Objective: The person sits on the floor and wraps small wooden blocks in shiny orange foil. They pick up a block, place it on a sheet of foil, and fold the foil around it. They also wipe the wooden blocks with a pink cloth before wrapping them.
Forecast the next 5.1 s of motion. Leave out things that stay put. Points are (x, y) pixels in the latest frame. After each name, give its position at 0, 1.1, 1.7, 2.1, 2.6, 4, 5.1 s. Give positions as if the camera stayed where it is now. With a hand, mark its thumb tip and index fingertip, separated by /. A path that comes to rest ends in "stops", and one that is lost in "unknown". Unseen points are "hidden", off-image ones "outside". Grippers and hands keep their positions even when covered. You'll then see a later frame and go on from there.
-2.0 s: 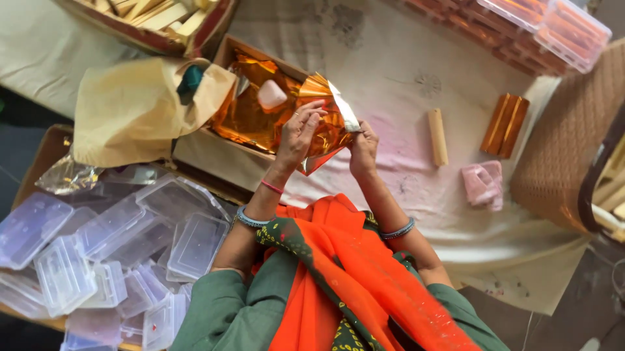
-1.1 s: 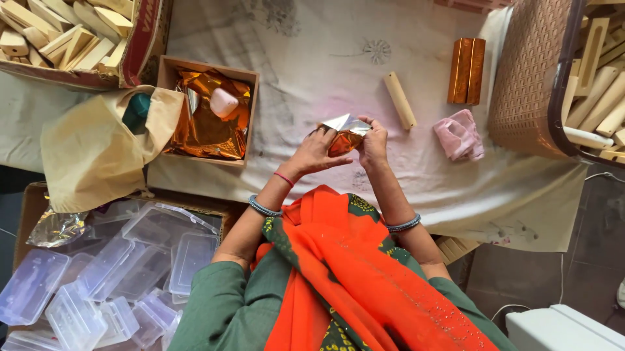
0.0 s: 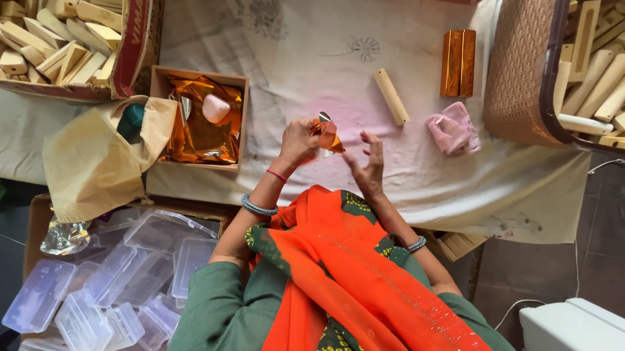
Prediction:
orange and silver foil sheet: (327, 136) (325, 133) (325, 135) (341, 132) (331, 145) (319, 108) (328, 118)
left hand: (325, 131)/(323, 127) (325, 128)/(326, 129) (327, 130)/(330, 131) (325, 134)/(320, 133) (316, 122)/(316, 118) (318, 140)/(308, 122) (311, 129)/(315, 109)
right hand: (347, 150)/(366, 129) (345, 140)/(347, 133) (327, 141)/(337, 125) (366, 130)/(363, 130) (365, 117)/(363, 116) (302, 121)/(320, 102) (336, 121)/(332, 112)

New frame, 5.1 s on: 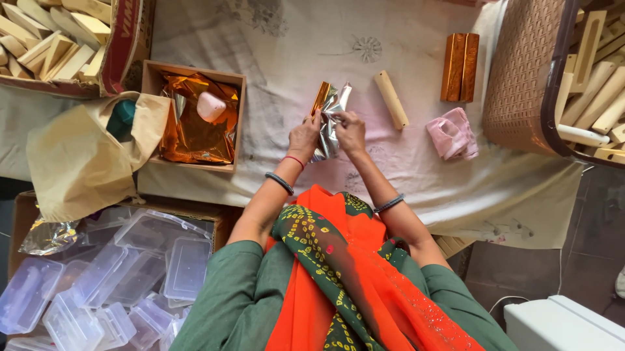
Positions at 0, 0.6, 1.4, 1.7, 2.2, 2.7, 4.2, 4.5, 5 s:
small wooden block: (392, 99) (392, 99) (392, 99) (392, 99) (390, 94) (391, 92) (325, 102) stops
left hand: (312, 128)/(315, 107) (299, 114)/(299, 96) (339, 138)/(335, 109) (342, 143)/(338, 113) (341, 143)/(337, 114) (341, 143)/(337, 113) (328, 155)/(324, 125) stops
right hand: (338, 121)/(334, 111) (342, 137)/(344, 126) (347, 163)/(355, 147) (381, 136)/(384, 132) (384, 101)/(395, 89) (386, 99)/(396, 89) (330, 115)/(325, 94) stops

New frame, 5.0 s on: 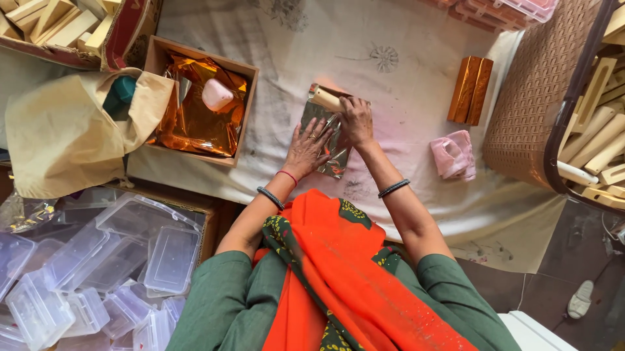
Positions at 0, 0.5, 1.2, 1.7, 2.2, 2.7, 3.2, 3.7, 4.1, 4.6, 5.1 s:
left hand: (331, 158)/(332, 128) (330, 157)/(333, 127) (324, 132)/(330, 114) (323, 135)/(331, 115) (312, 118)/(312, 110) (327, 114)/(328, 107) (323, 115)/(327, 110) (324, 121)/(323, 120) (325, 157)/(327, 142) (326, 113)/(331, 97) (317, 112)/(324, 101)
right hand: (336, 115)/(342, 97) (335, 121)/(333, 103) (343, 107)/(350, 91) (345, 104)/(345, 100) (342, 121)/(338, 110) (342, 125)/(342, 115) (376, 123)/(377, 120) (350, 123)/(353, 110) (347, 128)/(354, 111) (350, 128)/(356, 113) (353, 127)/(359, 112)

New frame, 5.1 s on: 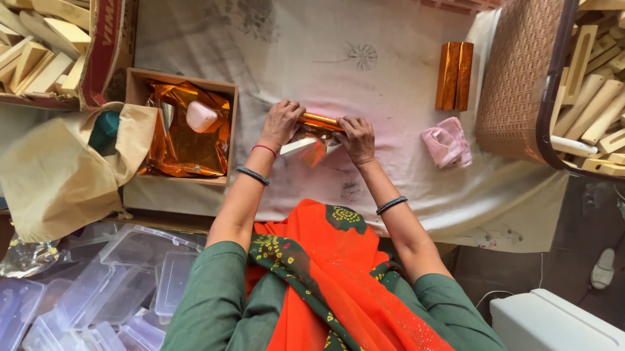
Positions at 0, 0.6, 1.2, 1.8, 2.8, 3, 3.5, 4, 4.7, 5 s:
orange and silver foil sheet: (316, 134) (317, 131) (320, 135) (322, 140) (314, 141) (315, 139) (322, 121) (337, 114) (323, 116) (322, 120)
small wooden block: (321, 122) (318, 125) (320, 124) (326, 127) (318, 132) (319, 126) (327, 108) (336, 110) (326, 109) (326, 112)
left hand: (298, 124)/(302, 113) (295, 130)/(303, 110) (310, 142)/(307, 143) (309, 127)/(313, 121) (326, 175)/(322, 151) (331, 189)/(326, 172) (319, 206)/(323, 203) (324, 108)/(327, 103) (331, 147)/(334, 134) (329, 162)/(325, 155)
right hand: (335, 134)/(339, 119) (333, 135)/(336, 123) (334, 136)/(337, 127) (337, 137)/(342, 129) (332, 145)/(335, 132) (339, 139)/(336, 124) (345, 120)/(343, 104) (347, 120)/(345, 103) (341, 122)/(344, 108) (339, 125)/(344, 116)

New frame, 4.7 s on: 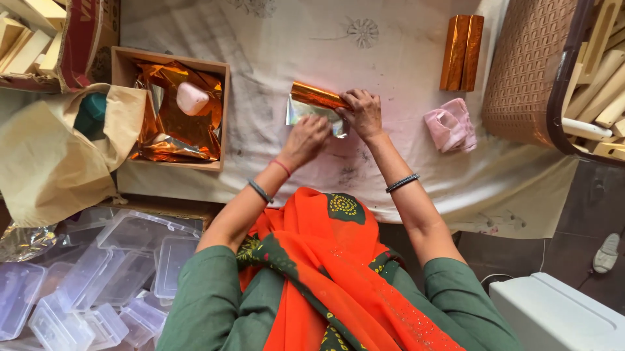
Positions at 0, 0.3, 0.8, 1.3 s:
left hand: (326, 137)/(329, 124) (324, 153)/(320, 146) (315, 106)/(315, 95) (310, 117)/(314, 102)

